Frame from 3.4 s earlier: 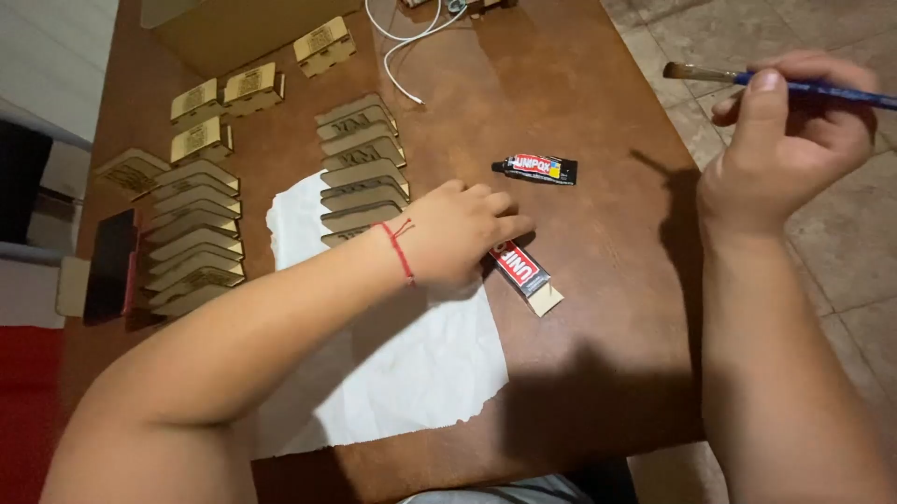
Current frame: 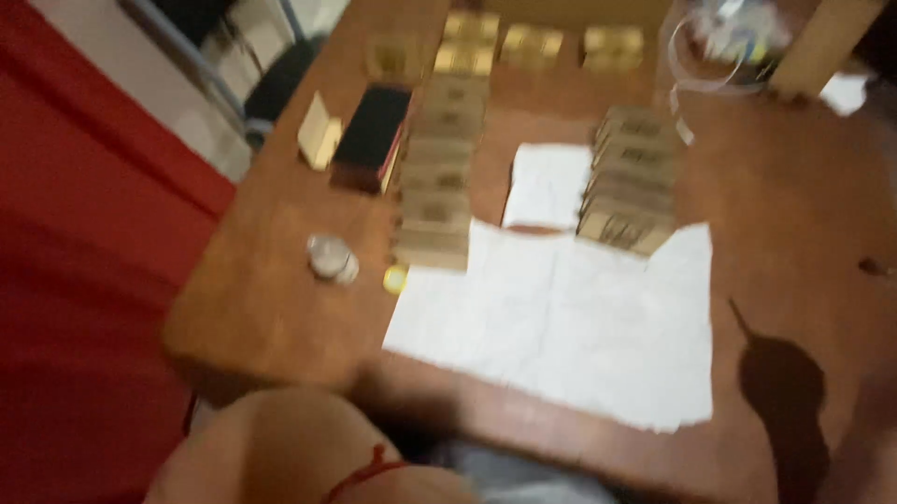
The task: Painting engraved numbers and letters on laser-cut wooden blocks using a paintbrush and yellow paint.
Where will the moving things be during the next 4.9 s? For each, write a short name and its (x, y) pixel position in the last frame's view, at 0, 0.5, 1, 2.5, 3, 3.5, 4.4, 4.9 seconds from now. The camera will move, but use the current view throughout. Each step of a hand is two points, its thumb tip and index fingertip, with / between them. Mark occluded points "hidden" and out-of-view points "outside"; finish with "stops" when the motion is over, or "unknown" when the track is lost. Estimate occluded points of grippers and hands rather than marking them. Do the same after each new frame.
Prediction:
blue-handled paintbrush: (883, 269) (862, 348) (856, 358) (804, 351) (752, 334) (715, 321) (733, 346) (699, 315)
wooden holder marked KM 656: (621, 231) (621, 231) (621, 231) (558, 284) (570, 308) stops
small yellow bottle cap: (395, 279) (395, 279) (395, 279) (395, 279) (395, 279) (395, 279) (382, 265) (432, 280)
right hand: (769, 343)/(762, 353) (888, 348)/(887, 364) (849, 343)/(867, 359) (787, 338)/(802, 338) unknown

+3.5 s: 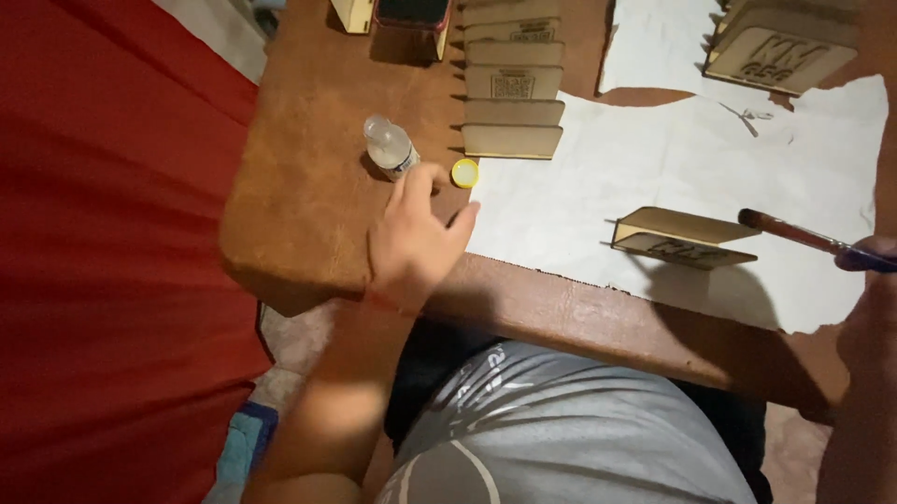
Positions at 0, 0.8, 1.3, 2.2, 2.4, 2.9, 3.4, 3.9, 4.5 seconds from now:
blue-handled paintbrush: (855, 258) (858, 289) (831, 250) (601, 152) (597, 154) (627, 128) (632, 126) (657, 114) (655, 113)
small yellow bottle cap: (465, 174) (464, 176) (525, 193) (547, 192) stops
left hand: (471, 208)/(447, 186) (469, 191)/(451, 170) (525, 214)/(513, 179) (531, 219)/(537, 173) (531, 217)/(537, 172) (536, 215)/(539, 169) (533, 214)/(537, 170) (513, 203)/(510, 202) (513, 205)/(511, 203)
right hand: (894, 267)/(845, 267) (891, 302)/(867, 287) (846, 247)/(845, 248) (556, 177)/(574, 166) (557, 177)/(572, 165) (572, 160)/(593, 157) (578, 149)/(607, 152) (640, 93)/(657, 113) (655, 75)/(670, 105)

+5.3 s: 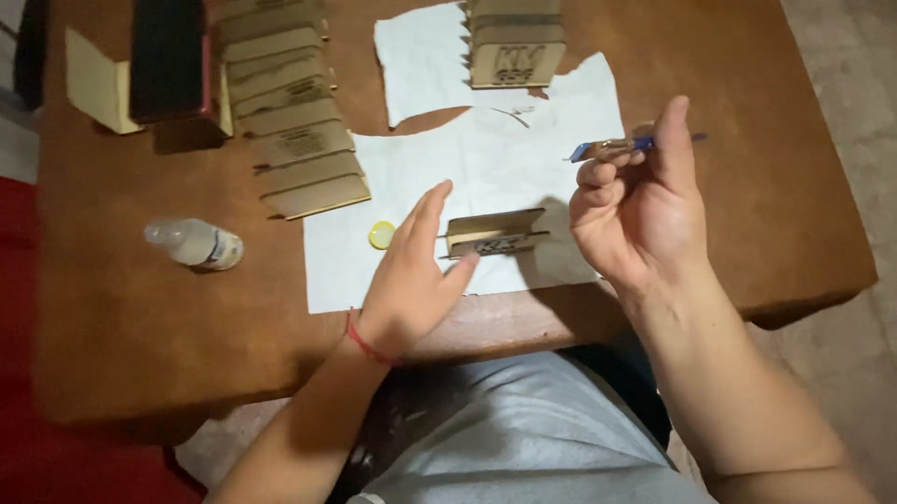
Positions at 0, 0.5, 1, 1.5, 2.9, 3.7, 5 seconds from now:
blue-handled paintbrush: (638, 144) (697, 176) (679, 226) (666, 250) (656, 336) (658, 289) (664, 331)
wooden holder marked KM 656: (493, 235) (490, 243) (485, 265) (481, 269) (478, 279) (487, 289) (479, 292)
left hand: (470, 257)/(449, 191) (462, 243)/(470, 231) (456, 260)/(461, 244) (447, 265)/(455, 251) (443, 273)/(449, 265) (451, 277)/(458, 277) (442, 281)/(449, 277)
right hand: (682, 109)/(638, 159) (744, 153)/(707, 167) (661, 213)/(667, 222) (636, 236)/(660, 246) (585, 319)/(601, 319) (581, 281)/(586, 279) (601, 316)/(605, 296)

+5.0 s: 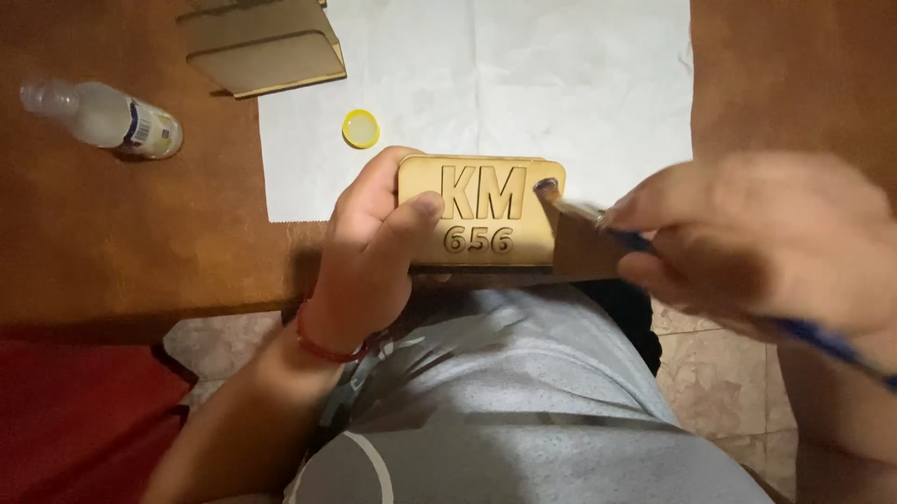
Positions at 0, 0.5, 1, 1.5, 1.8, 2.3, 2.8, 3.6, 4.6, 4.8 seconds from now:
blue-handled paintbrush: (722, 287) (726, 238) (752, 234) (710, 320) (703, 318) (706, 313) (709, 309) (687, 316) (659, 323) (672, 262)
wooden holder marked KM 656: (481, 213) (487, 216) (489, 224) (489, 224) (487, 226) stops
left hand: (433, 194)/(444, 190) (437, 202)/(448, 196) (440, 214)/(446, 208) (437, 214)/(437, 219) (434, 214)/(439, 217) (435, 218)/(429, 228) (437, 225)/(437, 224) (438, 224)/(429, 232) (438, 225)/(421, 235) (438, 227)/(413, 239)
right hand: (637, 259)/(647, 233) (639, 226)/(647, 216) (691, 246)/(664, 243) (623, 293)/(635, 271) (606, 281)/(634, 271) (627, 301)/(631, 274) (650, 261)/(633, 270) (633, 270)/(610, 252) (574, 310)/(589, 285) (606, 264)/(600, 249)

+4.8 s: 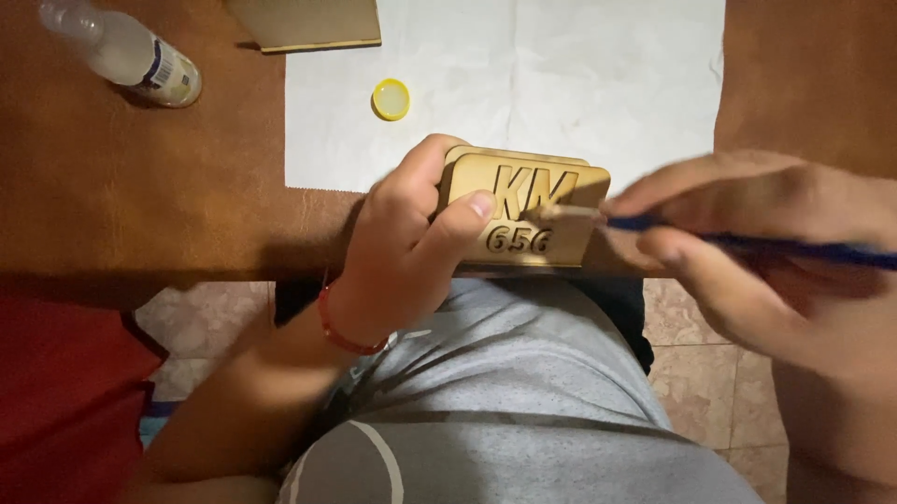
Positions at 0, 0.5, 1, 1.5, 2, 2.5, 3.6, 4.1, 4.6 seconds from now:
blue-handled paintbrush: (729, 241) (707, 324) (788, 170) (736, 242) (757, 243) (757, 214) (766, 284) (753, 325) (731, 369)
wooden holder marked KM 656: (526, 207) (519, 208) (510, 186) (504, 174) (511, 176) (529, 165) (537, 205) stops
left hand: (477, 197)/(446, 210) (471, 199)/(463, 199) (463, 170)/(484, 156) (460, 169)/(470, 146) (471, 171)/(481, 144) (500, 176)/(484, 117) (526, 214)/(524, 193) (535, 193)/(534, 198) (512, 230)/(509, 196)
right hand: (658, 240)/(651, 226) (623, 283)/(604, 240) (831, 172)/(798, 157) (640, 204)/(652, 203) (697, 237)/(714, 222) (688, 192)/(706, 192) (727, 271)/(739, 274) (701, 306)/(702, 292) (668, 339)/(677, 322)

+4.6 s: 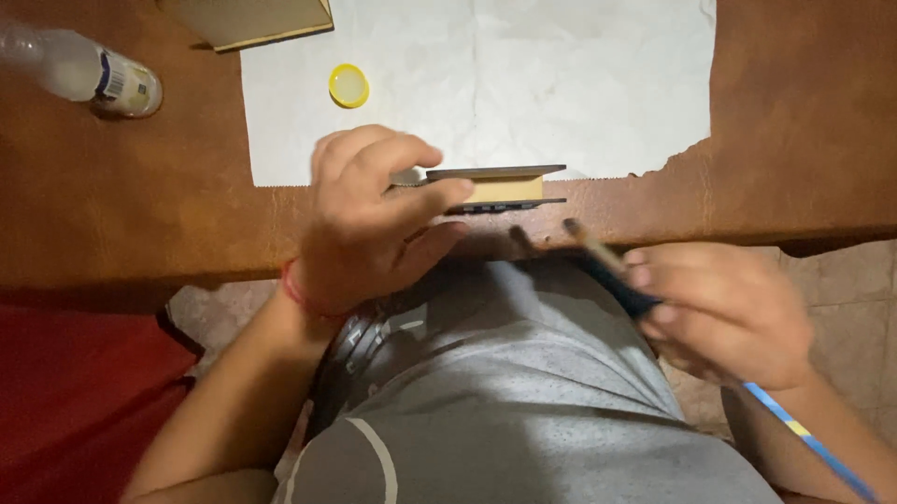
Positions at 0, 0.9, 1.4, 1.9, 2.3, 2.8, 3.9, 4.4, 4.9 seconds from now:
blue-handled paintbrush: (715, 357) (770, 174) (649, 104) (412, 51) (444, 27) (455, 26) outside outside outside
wooden holder marked KM 656: (493, 189) (646, 8) outside outside outside outside outside outside outside
left hand: (465, 224)/(462, 189) (556, 61)/outside outside outside outside outside outside (431, 19)/(400, 8) (437, 28)/(387, 31)
right hand: (649, 327)/(656, 309) (724, 96)/(729, 80) (574, 91)/(565, 83) (348, 78)/(348, 68) (358, 66)/(364, 53) (374, 67)/(386, 57) outside outside outside

